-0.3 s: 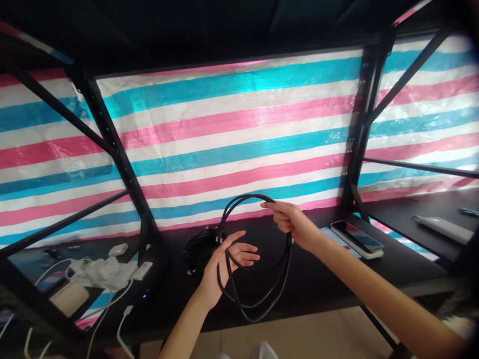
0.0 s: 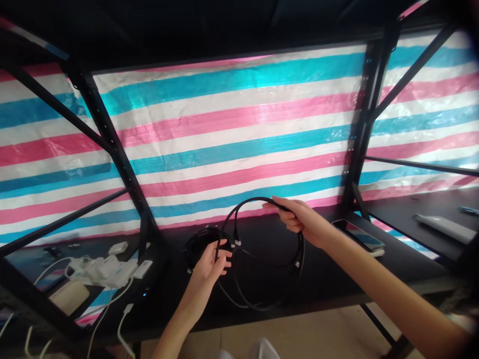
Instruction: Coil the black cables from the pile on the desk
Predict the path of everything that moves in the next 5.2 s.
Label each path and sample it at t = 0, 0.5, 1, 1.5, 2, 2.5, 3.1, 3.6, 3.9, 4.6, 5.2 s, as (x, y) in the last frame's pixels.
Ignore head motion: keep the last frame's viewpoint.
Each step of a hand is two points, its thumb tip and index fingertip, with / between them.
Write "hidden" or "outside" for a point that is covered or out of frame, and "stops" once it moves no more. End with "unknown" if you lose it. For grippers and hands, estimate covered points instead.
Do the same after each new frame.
black cable with silver plugs: (260, 251) (259, 252) (254, 232) (240, 244) (235, 247) (253, 247) (246, 243) (247, 248) (254, 253) (249, 258) (252, 275)
left hand: (226, 252)/(229, 243) (240, 266)/(242, 263) (246, 287)/(263, 298) (253, 282)/(257, 273) (269, 281)/(285, 304) (235, 268)/(226, 258) (210, 258)/(212, 248) (220, 256)/(213, 240) (243, 286)/(224, 287) (259, 289)/(267, 279) (244, 270)/(226, 244)
right hand: (272, 198)/(262, 208) (267, 200)/(267, 219) (294, 175)/(283, 185) (260, 220)/(264, 237) (275, 226)/(265, 234) (286, 219)/(280, 236) (280, 217)/(274, 234) (273, 222)/(265, 238) (272, 217)/(266, 232) (259, 227)/(255, 242) (255, 254)/(240, 244)

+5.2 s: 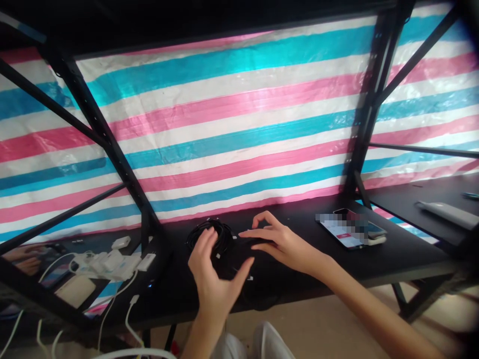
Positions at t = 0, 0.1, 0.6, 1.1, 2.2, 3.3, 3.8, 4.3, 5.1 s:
black cable with silver plugs: (254, 267) (257, 271) (270, 252) (267, 247) (263, 248) (266, 236) (278, 222) (266, 214) (258, 238)
left hand: (247, 262)/(227, 237) (246, 257)/(233, 234) (253, 245)/(248, 239) (240, 247)/(240, 232) (251, 254)/(249, 244) (242, 242)/(237, 224) (250, 251)/(242, 227) (217, 213)/(217, 210) (212, 199)/(200, 187)
right hand: (257, 246)/(241, 236) (256, 249)/(242, 233) (266, 219)/(269, 212) (267, 223)/(267, 216) (271, 251)/(267, 250) (287, 221)/(274, 217) (304, 171)/(297, 166) (309, 201)/(313, 209) (264, 172)/(265, 184)

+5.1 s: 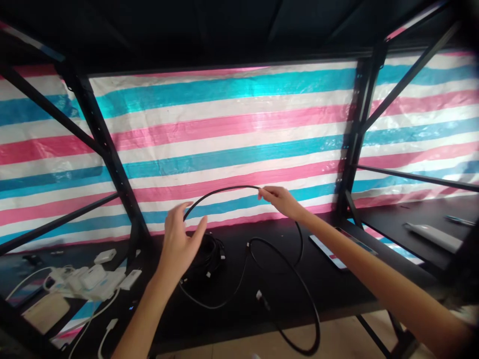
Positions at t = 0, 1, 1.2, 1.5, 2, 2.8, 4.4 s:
black cable with silver plugs: (251, 259) (233, 234) (219, 223) (224, 278) (247, 241) (219, 283) (302, 216)
left hand: (207, 217)/(196, 205) (234, 226)/(221, 206) (233, 230)/(202, 205) (221, 226)/(185, 206) (225, 253)/(222, 239) (216, 269)/(181, 238) (259, 273)/(261, 281)
right hand: (259, 191)/(260, 203) (227, 175)/(225, 176) (237, 181)/(232, 191) (238, 220)/(233, 229) (242, 190)/(239, 199) (203, 229)/(182, 223) (382, 149)/(390, 150)

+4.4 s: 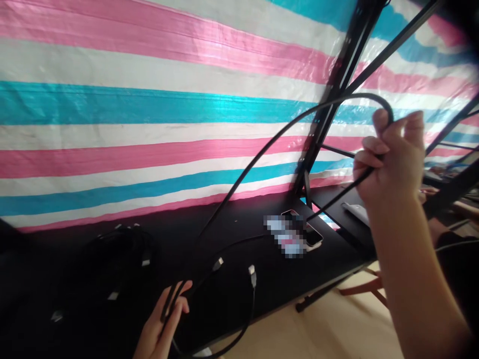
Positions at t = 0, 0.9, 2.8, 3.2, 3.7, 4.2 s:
black cable with silver plugs: (254, 219) (188, 311) outside outside outside outside
left hand: (182, 306)/(187, 311) (150, 297)/(157, 288) unknown
right hand: (392, 115)/(405, 118) (208, 251)/(175, 239) unknown

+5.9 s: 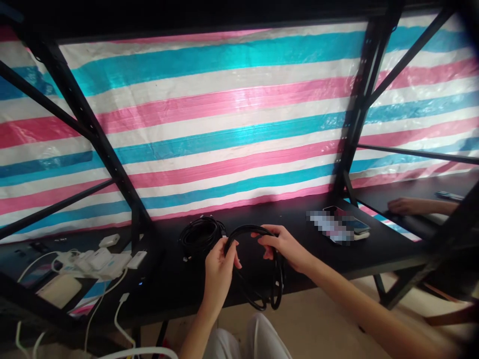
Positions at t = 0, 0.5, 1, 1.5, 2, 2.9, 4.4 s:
black cable with silver plugs: (256, 264) (253, 259) (255, 242) (256, 238) (249, 241) (269, 269) (278, 264)
left hand: (237, 241)/(238, 245) (258, 267)/(237, 248) (251, 237)/(237, 233) (247, 247)/(245, 241) (229, 238)/(231, 236) (245, 250)/(237, 262) (232, 250)/(238, 261)
right hand: (258, 239)/(251, 237) (259, 236)/(252, 233) (258, 227)/(259, 231) (263, 244)/(262, 225) (275, 243)/(273, 246) (259, 237)/(256, 246) (291, 201)/(288, 215)

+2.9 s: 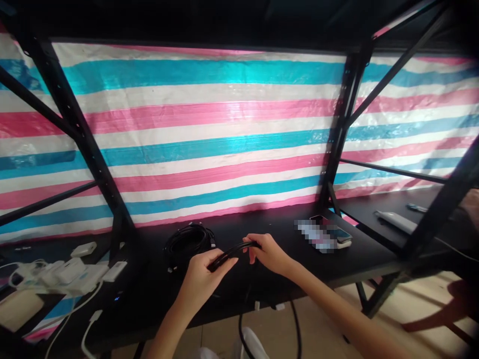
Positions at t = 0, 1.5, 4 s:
black cable with silver plugs: (258, 279) (268, 273) (240, 248)
left hand: (235, 259)/(227, 272) (222, 259)/(228, 271) (148, 228)/(154, 240)
right hand: (249, 246)/(246, 255) (280, 210)/(278, 223) (305, 319)/(296, 322)

